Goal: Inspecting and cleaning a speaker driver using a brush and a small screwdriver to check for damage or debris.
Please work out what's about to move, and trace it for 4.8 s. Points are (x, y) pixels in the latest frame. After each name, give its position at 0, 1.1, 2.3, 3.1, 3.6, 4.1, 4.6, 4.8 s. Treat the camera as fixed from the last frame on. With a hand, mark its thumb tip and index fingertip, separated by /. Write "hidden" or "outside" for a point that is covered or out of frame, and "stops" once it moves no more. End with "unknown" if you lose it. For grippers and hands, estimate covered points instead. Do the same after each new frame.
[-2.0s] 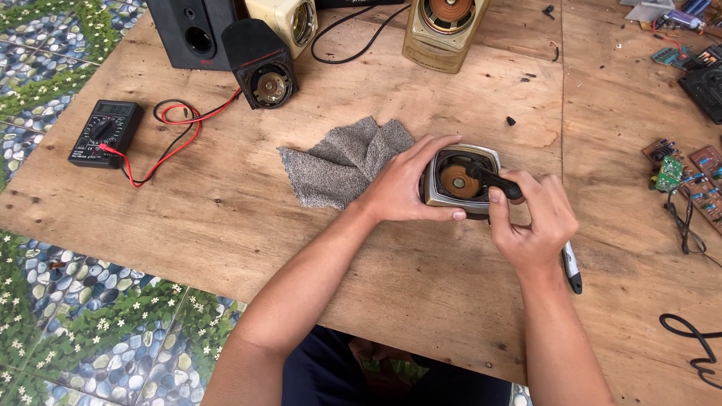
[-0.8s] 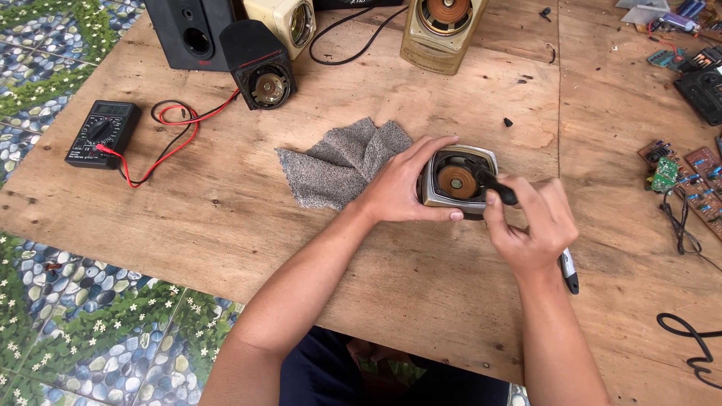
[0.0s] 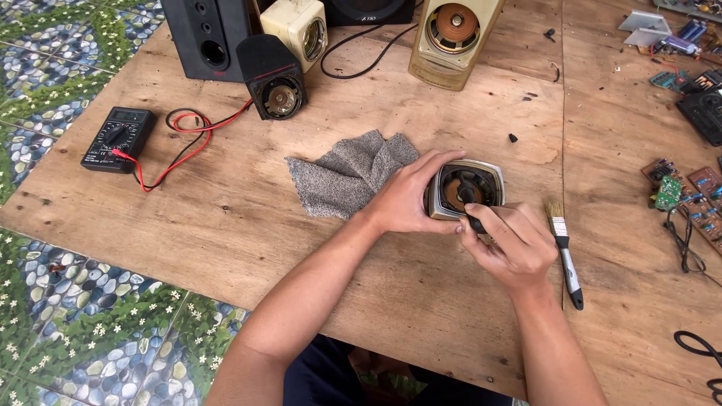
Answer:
small black screwdriver: (473, 210) (478, 207) (490, 202) (493, 204) (483, 206) (481, 205) (481, 202) (488, 205)
right hand: (467, 210)/(470, 210) (475, 215)/(479, 212) (491, 205)/(497, 203) (493, 205)/(499, 205) (480, 211)/(486, 207) (479, 210)/(487, 205) (480, 207)/(489, 202) (488, 210)/(495, 205)

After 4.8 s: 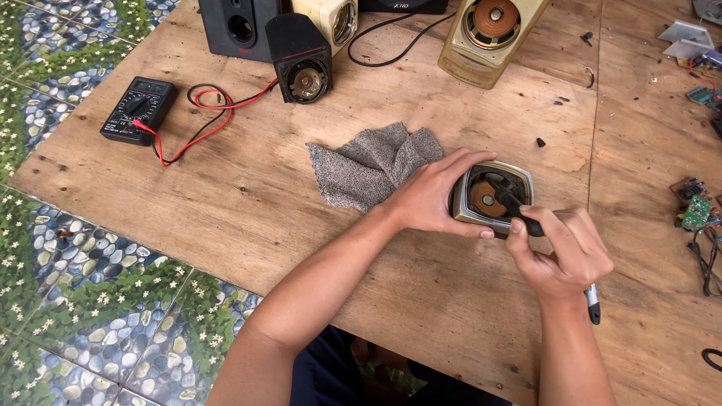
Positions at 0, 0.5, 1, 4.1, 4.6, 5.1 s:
small black screwdriver: (519, 210) (524, 211) (560, 181) hidden hidden hidden
right hand: (519, 214)/(526, 210) (527, 215)/(534, 209) (565, 190)/(577, 187) unknown

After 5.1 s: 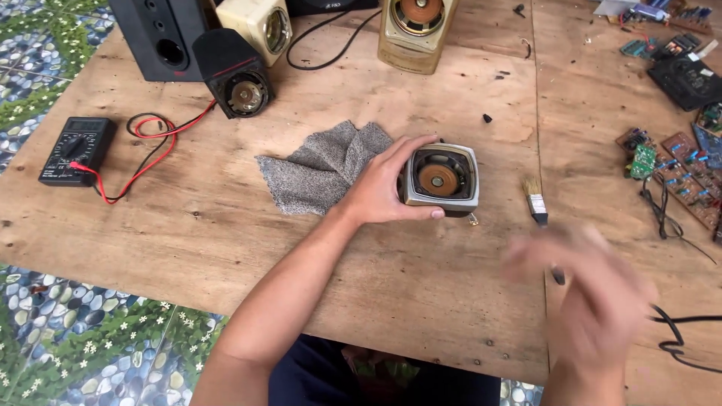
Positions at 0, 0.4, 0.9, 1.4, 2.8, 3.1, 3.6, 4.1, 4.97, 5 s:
small black screwdriver: hidden hidden hidden (532, 152) (463, 195) (461, 194) (463, 195) (471, 195) (459, 200) (458, 200)
left hand: (441, 215)/(438, 137) (438, 217)/(427, 125) (440, 217)/(435, 136) (439, 216)/(434, 139) (514, 215)/(532, 212) (542, 239)/(548, 241) (565, 327)/(541, 319) (473, 246)/(480, 138) (462, 223)/(450, 152) (463, 223)/(451, 150)
right hand: (589, 272)/(519, 253) (481, 172)/(490, 180) (469, 199)/(479, 188) (520, 161)/(539, 157) (466, 196)/(480, 189) (463, 195)/(477, 189) (466, 193)/(481, 187) (468, 194)/(482, 184) (460, 194)/(464, 191) (460, 200)/(466, 186)

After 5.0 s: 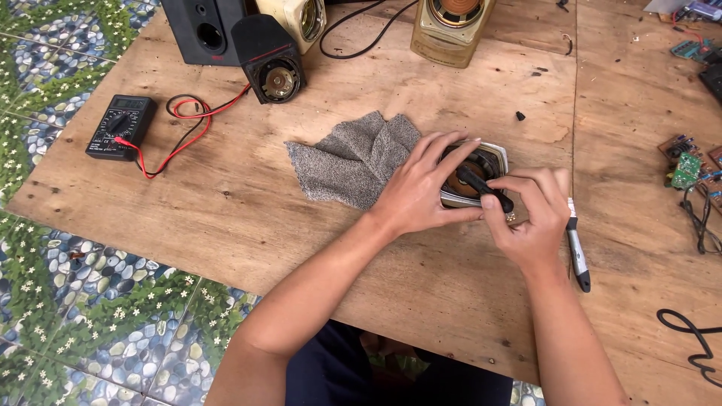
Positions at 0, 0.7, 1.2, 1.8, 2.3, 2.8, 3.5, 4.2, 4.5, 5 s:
small black screwdriver: (483, 188) (476, 193) (468, 197) (468, 197) (468, 197) (468, 197) (486, 199) (489, 187) (484, 189) (472, 186)
left hand: (484, 217)/(478, 142) (469, 186)/(464, 135) (460, 173)/(454, 120) (491, 222)/(464, 119) (473, 194)/(459, 157) (479, 224)/(464, 119) (465, 223)/(465, 131) (459, 214)/(463, 137) stops
right hand: (484, 193)/(491, 179) (377, 225)/(450, 129) (355, 283)/(416, 181) (355, 277)/(353, 285) (408, 142)/(388, 155) (492, 221)/(508, 180) (467, 206)/(482, 202) (461, 201)/(470, 196) stops

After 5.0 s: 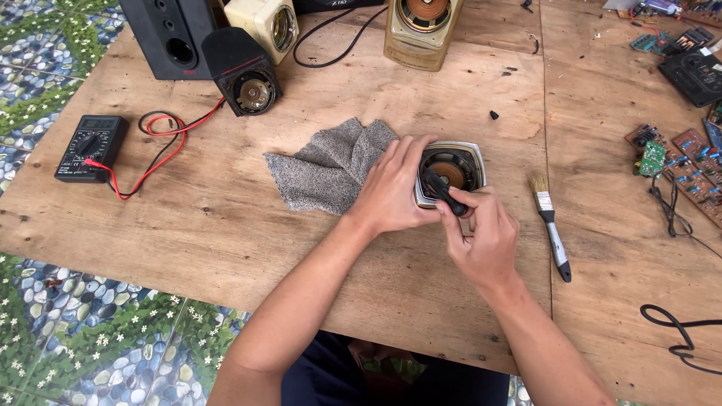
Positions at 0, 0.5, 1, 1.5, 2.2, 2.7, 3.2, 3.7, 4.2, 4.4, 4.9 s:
small black screwdriver: (446, 193) (442, 195) (455, 191) (470, 188) (483, 186) (472, 188) (460, 191) stops

